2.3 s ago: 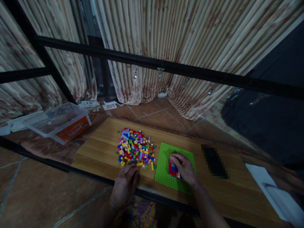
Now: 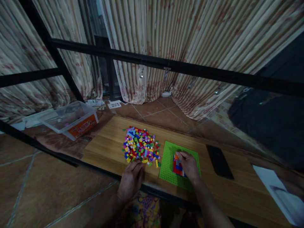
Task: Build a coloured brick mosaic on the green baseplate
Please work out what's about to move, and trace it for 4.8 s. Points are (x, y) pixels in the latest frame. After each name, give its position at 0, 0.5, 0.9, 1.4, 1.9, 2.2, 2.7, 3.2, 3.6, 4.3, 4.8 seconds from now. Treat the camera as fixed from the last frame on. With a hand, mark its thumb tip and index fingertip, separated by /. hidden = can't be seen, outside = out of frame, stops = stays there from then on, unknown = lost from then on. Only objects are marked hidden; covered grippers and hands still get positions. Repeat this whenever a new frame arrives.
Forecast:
lime green brick: hidden hidden hidden (166, 156) (165, 163) (158, 171) (164, 171) (184, 159) (182, 156) stops
small pink brick: hidden hidden hidden (169, 154) (167, 163) (156, 170) hidden hidden hidden hidden hidden
left hand: (142, 170)/(145, 166) (141, 170)/(146, 166) (142, 172)/(147, 167) (141, 170)/(145, 166) (144, 169)/(145, 160) (155, 173)/(158, 171) (154, 166)/(154, 169) (142, 153)/(145, 151) (145, 154)/(145, 151) stops
right hand: (177, 153)/(175, 158) (159, 154)/(155, 152) (142, 152)/(139, 151) (169, 158)/(168, 154) (167, 166)/(165, 161) (158, 174)/(154, 170) (166, 173)/(164, 169) (186, 163)/(185, 160) (183, 157)/(182, 156) (180, 159)/(178, 155) (179, 159)/(178, 155)

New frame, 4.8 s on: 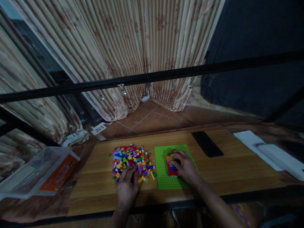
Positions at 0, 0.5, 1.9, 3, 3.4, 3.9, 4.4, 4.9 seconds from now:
lime green brick: (172, 158) (172, 160) hidden (171, 164) hidden hidden hidden hidden
red brick: hidden hidden hidden (133, 164) (159, 160) (172, 156) stops
left hand: (137, 172)/(137, 170) (136, 172)/(137, 170) (127, 181)/(129, 176) (124, 184)/(125, 178) stops
right hand: (172, 161)/(170, 158) (173, 163)/(170, 159) (167, 170)/(164, 168) (133, 164)/(130, 165) (160, 162)/(160, 158) (173, 156)/(173, 156) stops

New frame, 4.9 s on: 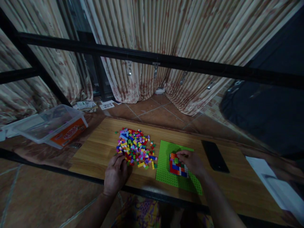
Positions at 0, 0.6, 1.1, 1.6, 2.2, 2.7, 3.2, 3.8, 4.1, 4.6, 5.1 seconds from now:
dark blue brick: hidden hidden hidden hidden hidden hidden hidden (124, 140) (130, 151) (148, 181) (153, 188)
small pale blue brick: hidden hidden hidden hidden hidden hidden hidden hidden hidden (142, 177) (150, 181)
left hand: (125, 161)/(126, 158) (125, 161)/(126, 158) (124, 161)/(126, 159) (125, 161)/(126, 159) (125, 162)/(127, 159) (127, 164)/(129, 159) (121, 151)/(120, 144) (125, 143)/(123, 134) (128, 153)/(132, 147) (148, 181)/(149, 185) (154, 181)/(151, 186)
right hand: (177, 155)/(176, 156) (177, 154)/(176, 154) (185, 159)/(181, 157) (166, 162)/(171, 151) (166, 164)/(171, 153) (166, 165)/(172, 154) (166, 165)/(171, 154) (166, 165)/(171, 155) (166, 164)/(171, 155) (147, 185)/(143, 179) (148, 198)/(150, 191)

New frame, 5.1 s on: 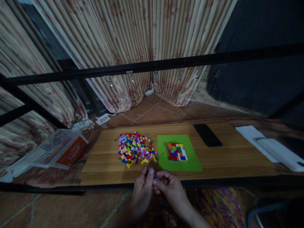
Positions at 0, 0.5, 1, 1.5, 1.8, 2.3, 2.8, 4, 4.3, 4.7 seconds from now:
dark blue brick: (155, 175) (148, 172) (155, 166) (156, 169) (157, 171) (158, 173) (157, 173) (154, 162) (154, 165) (154, 164)
long light blue brick: hidden hidden hidden hidden hidden (123, 137) (123, 141) (138, 157) hidden hidden
left hand: (154, 169)/(155, 175) (146, 162)/(149, 171) (135, 145)/(136, 148) (133, 144)/(132, 142) (123, 139)/(123, 136) (121, 142)/(127, 134) (124, 144)/(125, 138) (144, 157)/(145, 160) (145, 161)/(143, 164) (143, 161)/(143, 163)
right hand: (151, 183)/(154, 179) (147, 176)/(147, 174) (156, 166)/(156, 165) (156, 170)/(155, 167) (157, 172)/(157, 170) (157, 173)/(156, 173) (158, 172)/(155, 168) (143, 162)/(142, 163) stops

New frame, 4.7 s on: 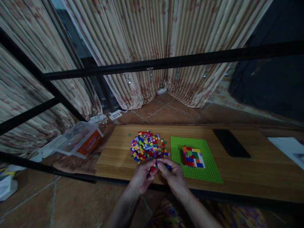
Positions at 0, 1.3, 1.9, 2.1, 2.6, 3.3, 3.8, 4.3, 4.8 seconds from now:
long light blue brick: hidden (145, 147) (156, 152) (155, 153) (156, 154) (160, 156) (162, 158) (164, 156) (166, 154)
small white brick: hidden hidden hidden (151, 149) (147, 145) (155, 151) (160, 148) (161, 145) (162, 143)
left hand: (157, 162)/(156, 164) (147, 145)/(146, 142) (158, 155)/(156, 146) (153, 150)/(151, 143) (148, 143)/(147, 137) (154, 150)/(155, 146) (153, 148)/(152, 146) (158, 151)/(158, 156) (148, 145)/(150, 142)
right hand: (157, 164)/(155, 162) (166, 145)/(163, 140) (155, 149)/(154, 151) (157, 147)/(156, 149) (159, 148)/(157, 149) (155, 150)/(154, 156) (161, 147)/(160, 151) unknown

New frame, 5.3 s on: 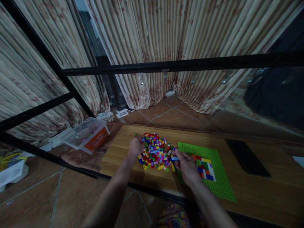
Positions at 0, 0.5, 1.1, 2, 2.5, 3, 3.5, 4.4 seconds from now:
long light blue brick: (175, 158) (186, 163) (219, 170) (210, 157) (207, 159) (205, 163) (202, 166) (202, 164)
short light blue brick: hidden (147, 142) (159, 157) stops
left hand: (142, 142)/(145, 138) (147, 145)/(148, 141) (158, 161)/(160, 154) (160, 163)/(160, 156) stops
right hand: (175, 150)/(172, 153) (188, 166)/(186, 162) (227, 174)/(220, 180) (216, 160)/(212, 160) (213, 164)/(210, 164) (209, 168)/(207, 166) (201, 167)/(201, 164) (203, 165)/(201, 161)

